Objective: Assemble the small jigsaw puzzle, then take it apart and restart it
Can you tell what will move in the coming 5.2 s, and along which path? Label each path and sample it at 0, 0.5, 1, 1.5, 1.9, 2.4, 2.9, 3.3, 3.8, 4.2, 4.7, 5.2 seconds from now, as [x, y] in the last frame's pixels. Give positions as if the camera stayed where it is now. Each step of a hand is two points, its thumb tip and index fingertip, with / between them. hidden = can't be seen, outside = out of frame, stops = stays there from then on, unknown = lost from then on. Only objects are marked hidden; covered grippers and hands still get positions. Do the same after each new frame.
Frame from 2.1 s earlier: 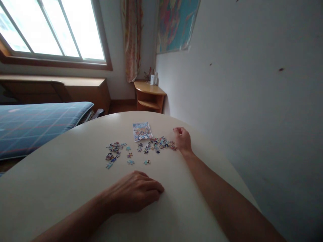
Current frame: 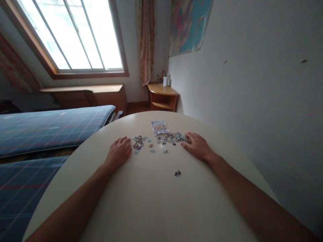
light blue puzzle piece: [136, 152] [136, 152] [136, 152] [136, 152] [156, 165] [157, 165] hidden hidden hidden hidden [153, 159] [154, 160]
light blue puzzle piece: [152, 151] [152, 151] [152, 151] [152, 151] [152, 151] [152, 151] [158, 157] [157, 157] stops
left hand: [129, 145]/[130, 140] [133, 147]/[131, 144] [150, 164]/[142, 145] [151, 160]/[150, 157] [153, 163]/[159, 165] [155, 162]/[160, 162] [152, 159]/[158, 156] [151, 158]/[155, 158] [152, 158]/[153, 160] stops
right hand: [182, 143]/[184, 135] [182, 142]/[184, 135] [182, 142]/[184, 135] [182, 142]/[184, 134] [168, 155]/[165, 152] [165, 167]/[161, 166] [166, 167]/[161, 160] [166, 171]/[159, 161] [168, 170]/[158, 162] [169, 169]/[159, 162] [169, 170]/[158, 163] [169, 173]/[158, 164]

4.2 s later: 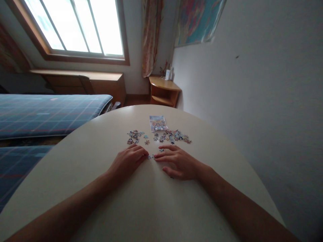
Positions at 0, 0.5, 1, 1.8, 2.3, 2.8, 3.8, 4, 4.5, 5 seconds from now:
light blue puzzle piece: [146, 136] [146, 136] [146, 136] [146, 136] [146, 136] [146, 136] [138, 151] [136, 155] [142, 159] [146, 158]
left hand: [146, 155]/[147, 157] [147, 157]/[148, 155] [147, 156]/[147, 157] [148, 157]/[150, 160] [148, 162]/[153, 161] [131, 144]/[132, 143] [136, 153]/[141, 153] [135, 154]/[140, 154] [141, 159]/[141, 158] [144, 159]/[144, 159]
right hand: [164, 170]/[154, 162] [164, 171]/[153, 162] [164, 175]/[152, 164] [164, 177]/[152, 163] [163, 176]/[152, 161] [166, 155]/[160, 148] [162, 160]/[154, 156] [160, 167]/[152, 161] stops

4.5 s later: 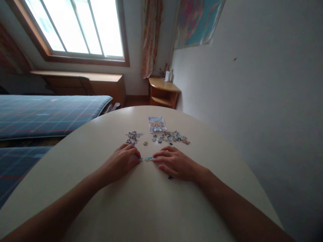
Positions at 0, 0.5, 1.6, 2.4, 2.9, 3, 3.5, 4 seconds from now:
left hand: [140, 160]/[140, 159] [143, 160]/[143, 160] [127, 144]/[129, 143] [128, 144]/[130, 142] [127, 143]/[128, 139] [128, 144]/[129, 141] [125, 144]/[130, 138] [128, 144]/[131, 142]
right hand: [159, 168]/[152, 162] [159, 168]/[151, 162] [165, 153]/[160, 151] stops

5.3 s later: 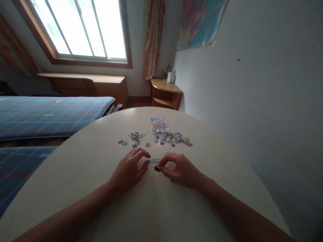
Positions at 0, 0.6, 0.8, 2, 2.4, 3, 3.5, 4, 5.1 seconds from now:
black puzzle piece: [157, 169] [161, 184] stops
left hand: [147, 161]/[149, 159] [148, 163]/[154, 161] [147, 161]/[152, 160] [133, 146]/[138, 141] [131, 144]/[134, 141] [137, 148]/[141, 140] [130, 144]/[131, 139] [133, 146]/[138, 136] [127, 143]/[128, 143]
right hand: [160, 169]/[158, 169] [166, 182]/[164, 186] [165, 182]/[164, 184] [168, 155]/[164, 153] [168, 156]/[164, 153] [167, 155]/[163, 154] [167, 156]/[164, 154] [167, 156]/[164, 154] [168, 151]/[168, 142]

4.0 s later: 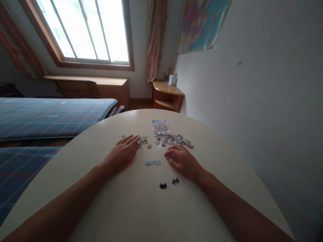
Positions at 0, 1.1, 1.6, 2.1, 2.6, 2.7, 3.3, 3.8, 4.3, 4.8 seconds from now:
left hand: [135, 148]/[140, 138] [129, 145]/[130, 144] [132, 150]/[132, 151] [133, 147]/[134, 144] [136, 150]/[138, 145] [136, 150]/[137, 145] [137, 150]/[139, 146] [147, 167]/[153, 166] [150, 171]/[159, 167] [149, 169]/[156, 166]
right hand: [168, 158]/[165, 156] [169, 153]/[169, 144] [170, 153]/[170, 144] [167, 158]/[166, 147] [169, 153]/[171, 144] [169, 153]/[171, 143] [169, 151]/[169, 141] [169, 153]/[167, 151] [165, 158]/[161, 158] [166, 159]/[163, 158]

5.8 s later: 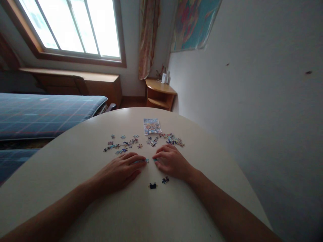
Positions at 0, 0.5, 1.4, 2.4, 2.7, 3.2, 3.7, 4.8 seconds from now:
pale patterned puzzle piece: hidden hidden hidden hidden hidden [176, 143] [175, 143] [153, 159]
right hand: [156, 163]/[152, 160] [163, 161]/[156, 158] [159, 160]/[157, 159] [172, 143]/[169, 136] [174, 142]/[171, 141] [175, 144]/[174, 141] [175, 143]/[175, 142] [156, 160]/[151, 158]

